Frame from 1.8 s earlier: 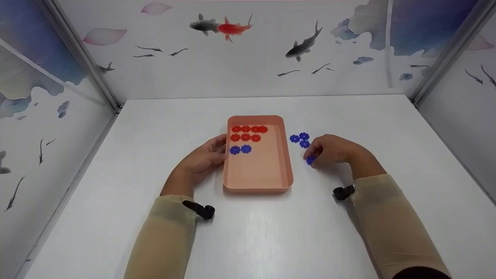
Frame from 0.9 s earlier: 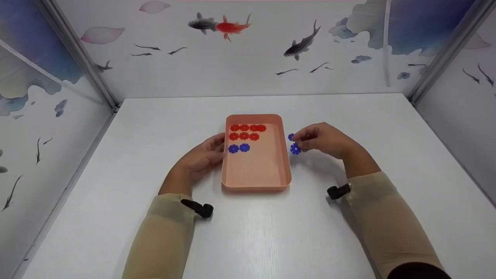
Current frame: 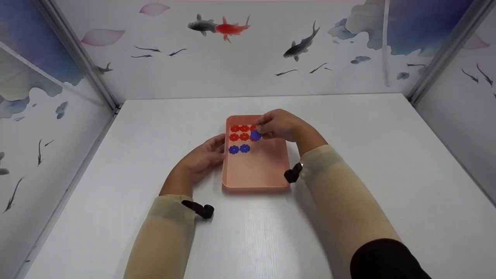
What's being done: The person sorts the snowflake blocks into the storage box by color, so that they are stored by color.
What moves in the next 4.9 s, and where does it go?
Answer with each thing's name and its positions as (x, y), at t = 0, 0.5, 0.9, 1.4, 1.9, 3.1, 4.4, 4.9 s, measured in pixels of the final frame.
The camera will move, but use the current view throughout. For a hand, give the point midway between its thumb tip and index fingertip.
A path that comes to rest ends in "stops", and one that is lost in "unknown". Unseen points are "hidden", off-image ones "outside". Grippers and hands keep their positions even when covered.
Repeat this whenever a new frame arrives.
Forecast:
blue snowflake block: (255, 136) (257, 144) (256, 149) stops
blue snowflake block: (302, 136) (302, 136) (302, 136) (302, 136) (302, 136) (302, 135) (296, 123) (272, 133)
right hand: (260, 129) (259, 137) (256, 140) (253, 133) (280, 124) (307, 135) (300, 121) (277, 128)

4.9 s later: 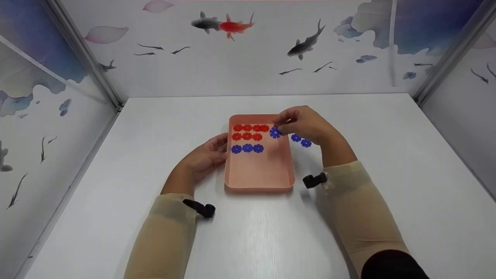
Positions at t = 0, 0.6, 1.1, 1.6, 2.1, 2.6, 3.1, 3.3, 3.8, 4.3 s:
blue snowflake block: (275, 133) (264, 144) (269, 147) stops
right hand: (280, 128) (264, 138) (265, 141) (262, 132) (284, 131) (304, 132) (308, 137) (309, 141) stops

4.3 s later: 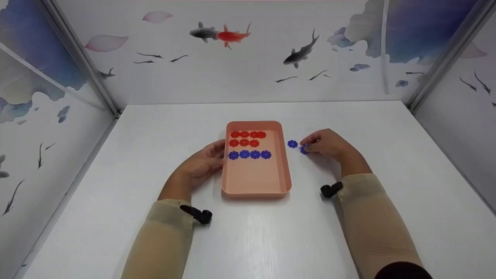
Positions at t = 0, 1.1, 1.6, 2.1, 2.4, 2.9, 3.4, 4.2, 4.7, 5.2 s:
blue snowflake block: (305, 150) (256, 137) (233, 138) (233, 161) (234, 165) stops
right hand: (306, 148) (259, 132) (236, 133) (235, 153) (236, 156) (234, 149) (250, 117) (298, 129) (296, 143) (297, 148)

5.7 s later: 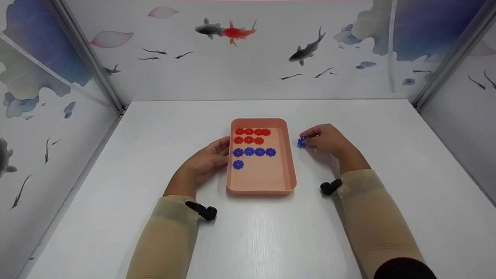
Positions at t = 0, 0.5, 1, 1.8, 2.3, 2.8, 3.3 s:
blue snowflake block: (301, 143) (301, 130) (277, 130) (247, 150) (249, 161) stops
right hand: (307, 141) (305, 129) (282, 128) (249, 145) (250, 153) (254, 139) (283, 135)

